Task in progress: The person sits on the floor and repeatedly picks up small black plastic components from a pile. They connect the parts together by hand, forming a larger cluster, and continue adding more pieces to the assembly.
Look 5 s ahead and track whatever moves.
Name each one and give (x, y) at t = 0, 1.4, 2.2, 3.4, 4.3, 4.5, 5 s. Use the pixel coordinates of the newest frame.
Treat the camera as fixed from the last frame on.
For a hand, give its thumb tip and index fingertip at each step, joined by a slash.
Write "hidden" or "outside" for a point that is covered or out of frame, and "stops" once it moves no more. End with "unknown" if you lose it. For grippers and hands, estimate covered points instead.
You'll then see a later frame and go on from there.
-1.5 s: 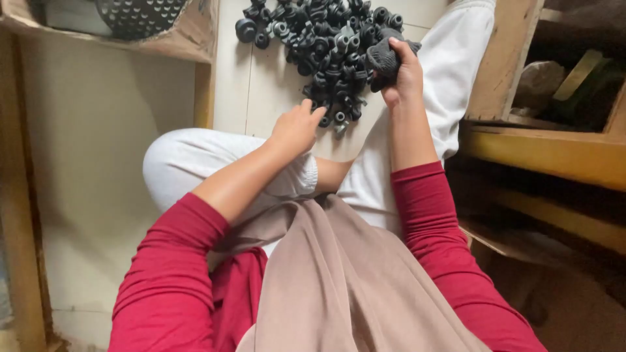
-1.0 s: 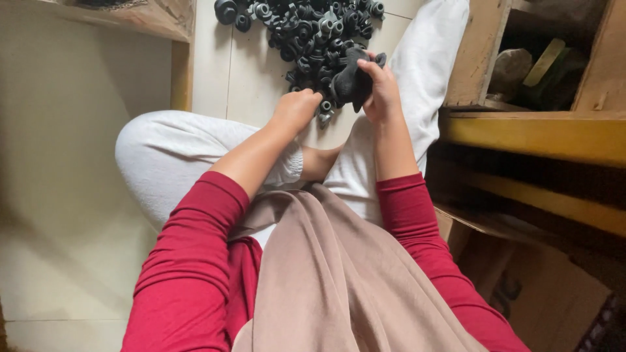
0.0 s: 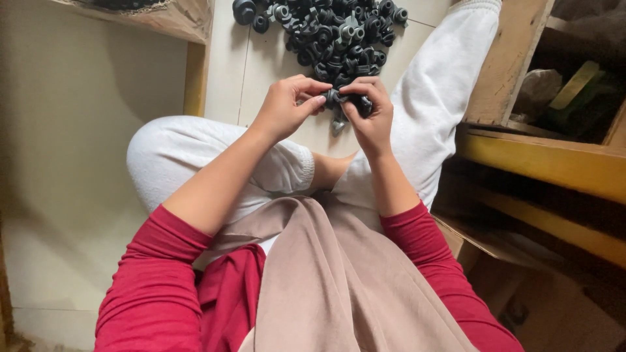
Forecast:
dark gray knit cloth: (356, 106) (344, 127) (355, 113) (347, 120) (359, 110) (373, 108) (369, 110)
small black round part: (333, 98) (328, 88) (342, 104) (328, 81) (330, 91) stops
left hand: (323, 98)/(330, 86) (322, 85)/(331, 77) (335, 105)/(342, 94) (320, 79)/(328, 70) (322, 89)/(333, 77) stops
right hand: (342, 99)/(343, 91) (335, 118)/(335, 109) (354, 92)/(357, 87) (338, 107)/(337, 105) (348, 106)/(343, 102) (356, 98)/(355, 93) (352, 99)/(350, 95)

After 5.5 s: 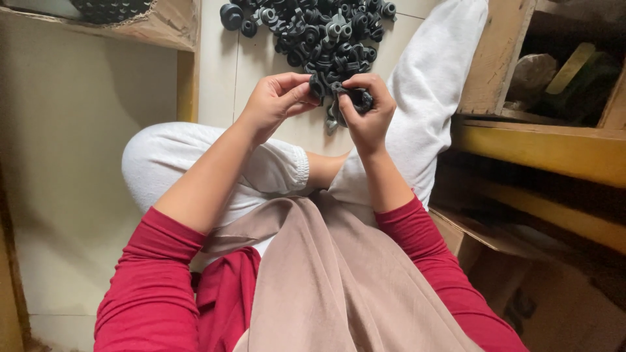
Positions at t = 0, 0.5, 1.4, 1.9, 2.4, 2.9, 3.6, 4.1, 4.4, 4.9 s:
dark gray knit cloth: (355, 100) (346, 104) (339, 117) (343, 108) (342, 106) (345, 109) (350, 105) (341, 114) (344, 109) (344, 110)
small black round part: (318, 86) (320, 90) (323, 88) (317, 80) (320, 83) (320, 86) (324, 91) (323, 92) (328, 103) (327, 101)
left hand: (310, 86)/(319, 80) (314, 90)/(314, 79) (315, 93)/(313, 80) (312, 84)/(317, 78) (313, 89)/(322, 79) (313, 90)/(325, 86) (316, 91)/(331, 83) (312, 90)/(324, 86) (322, 99)/(331, 101) (317, 97)/(326, 99)
right hand: (342, 91)/(344, 86) (330, 98)/(332, 92) (332, 93)/(336, 90) (340, 89)/(346, 87) (324, 93)/(326, 91) (322, 94)/(324, 92) (331, 93)/(334, 90) (336, 92)/(339, 87) (342, 87)/(348, 84) (338, 89)/(339, 84)

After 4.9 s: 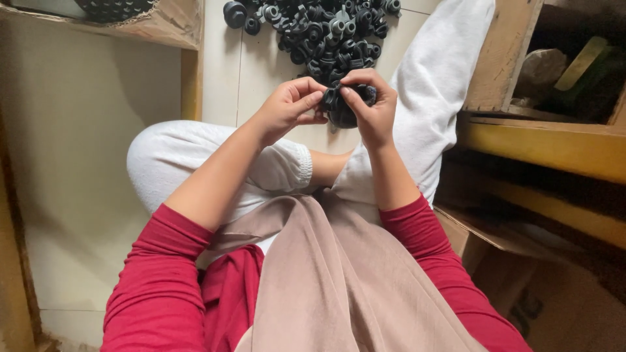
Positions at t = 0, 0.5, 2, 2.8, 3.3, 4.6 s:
dark gray knit cloth: (348, 107) (353, 107) (338, 124) (335, 119) (328, 126) (352, 99)
small black round part: (331, 98) (334, 101) (325, 89) (336, 75) (324, 86) (326, 94)
left hand: (321, 94)/(330, 97) (327, 96)/(334, 91) (321, 92)/(331, 77) (321, 92)/(311, 84) (330, 100)/(325, 70) (328, 104)/(321, 85)
right hand: (342, 85)/(343, 81) (345, 86)/(346, 79) (331, 94)/(331, 78) (342, 82)/(340, 66) (332, 91)/(325, 75) (334, 93)/(336, 87)

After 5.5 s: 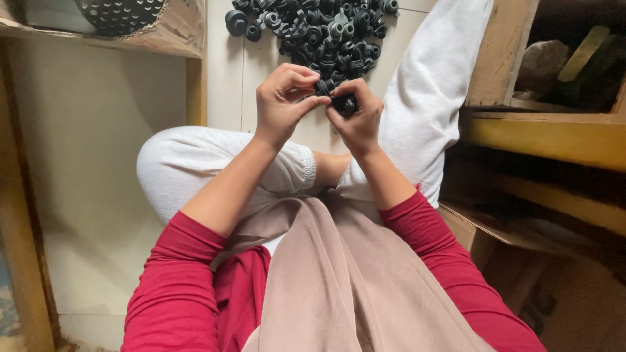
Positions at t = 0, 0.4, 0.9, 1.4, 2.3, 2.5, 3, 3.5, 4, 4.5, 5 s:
dark gray knit cloth: (345, 105) (351, 108) (362, 97) (353, 98) (342, 113) (342, 109) (346, 101) (356, 96) (350, 100) (354, 97) (333, 117)
small black round part: (323, 88) (323, 83) (329, 95) (320, 96) (325, 85) (327, 90) (322, 87) (327, 91) (323, 94) (299, 32) outside
left hand: (329, 99)/(315, 85) (323, 96)/(315, 76) (322, 92)/(333, 83) (314, 83)/(322, 88) (321, 91)/(317, 95) (323, 98)/(320, 103) (321, 95)/(314, 93) (318, 95)/(312, 85) (317, 95)/(311, 86) (300, 26)/(296, 26) outside
right hand: (330, 100)/(337, 95) (337, 97)/(344, 100) (348, 86)/(350, 89) (334, 94)/(353, 72) (341, 92)/(362, 82) (334, 94)/(352, 87) (331, 104)/(337, 96) (340, 95)/(342, 85) (334, 101)/(339, 93) (376, 71)/(359, 71) (343, 96)/(336, 87)

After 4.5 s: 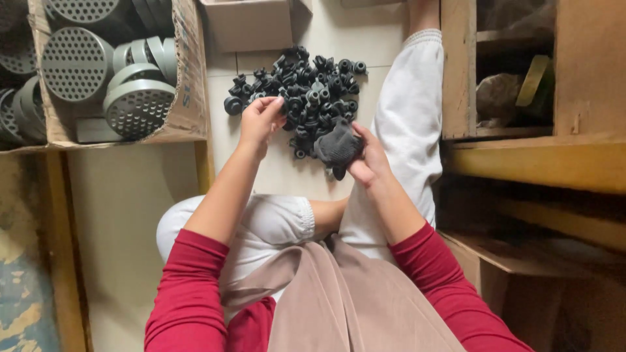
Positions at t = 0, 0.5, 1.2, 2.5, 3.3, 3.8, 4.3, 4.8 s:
dark gray knit cloth: (338, 148) (320, 169) (349, 127) (338, 148) (312, 152) (313, 144) (320, 141) (310, 155)
small black round part: (283, 104) outside hidden hidden hidden hidden hidden hidden
small gray flanged part: (330, 174) (330, 174) (330, 174) (291, 139) (293, 139) (292, 147) (291, 145) (293, 142)
left hand: (282, 100)/(280, 99) outside (290, 117)/(286, 98) (296, 144)/(296, 125) (297, 149)/(295, 135) (299, 153)/(300, 137) (298, 159)/(300, 151) (293, 149)/(291, 137)
right hand: (353, 123)/(340, 125) (326, 149)/(320, 143) (350, 120)/(353, 101) (331, 132)/(335, 122) (305, 132)/(309, 127) (302, 128)/(303, 124) (303, 134)/(298, 132) (307, 139)/(301, 127)

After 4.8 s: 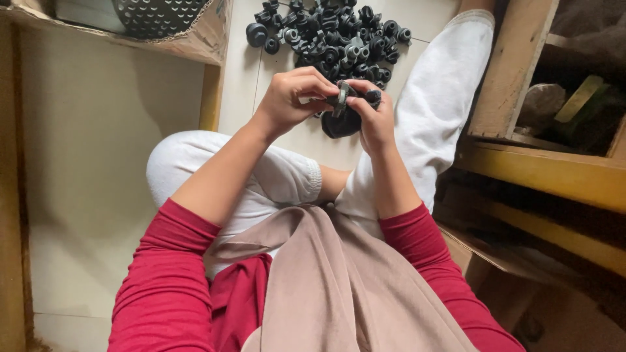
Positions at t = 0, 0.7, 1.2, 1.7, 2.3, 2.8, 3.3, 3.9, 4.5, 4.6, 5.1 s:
dark gray knit cloth: (344, 117) (347, 120) (353, 117) (346, 122) (346, 116) (345, 109) (360, 107) (339, 117) (358, 102) (355, 106) (349, 106)
small gray flanged part: (341, 98) (343, 86) (341, 85) (337, 93) (340, 94) (333, 86) (331, 94) (327, 90) (335, 78) (332, 74) (331, 72)
left hand: (333, 106)/(337, 91) (336, 97)/(331, 85) (333, 92)/(341, 64) (343, 108)/(333, 83) (337, 104)/(321, 97) (326, 84)/(336, 67) (322, 87)/(334, 86) (322, 84)/(330, 86) (334, 86)/(329, 68) (330, 81)/(322, 63) (325, 76)/(324, 62)
right hand: (346, 98)/(344, 83) (352, 99)/(352, 85) (360, 99)/(363, 91) (347, 99)/(353, 99) (353, 93)/(355, 90) (349, 91)/(345, 83) (342, 90)/(338, 88) (342, 94)/(337, 85) (345, 87)/(341, 76) (344, 93)/(338, 81) (340, 90)/(334, 83)

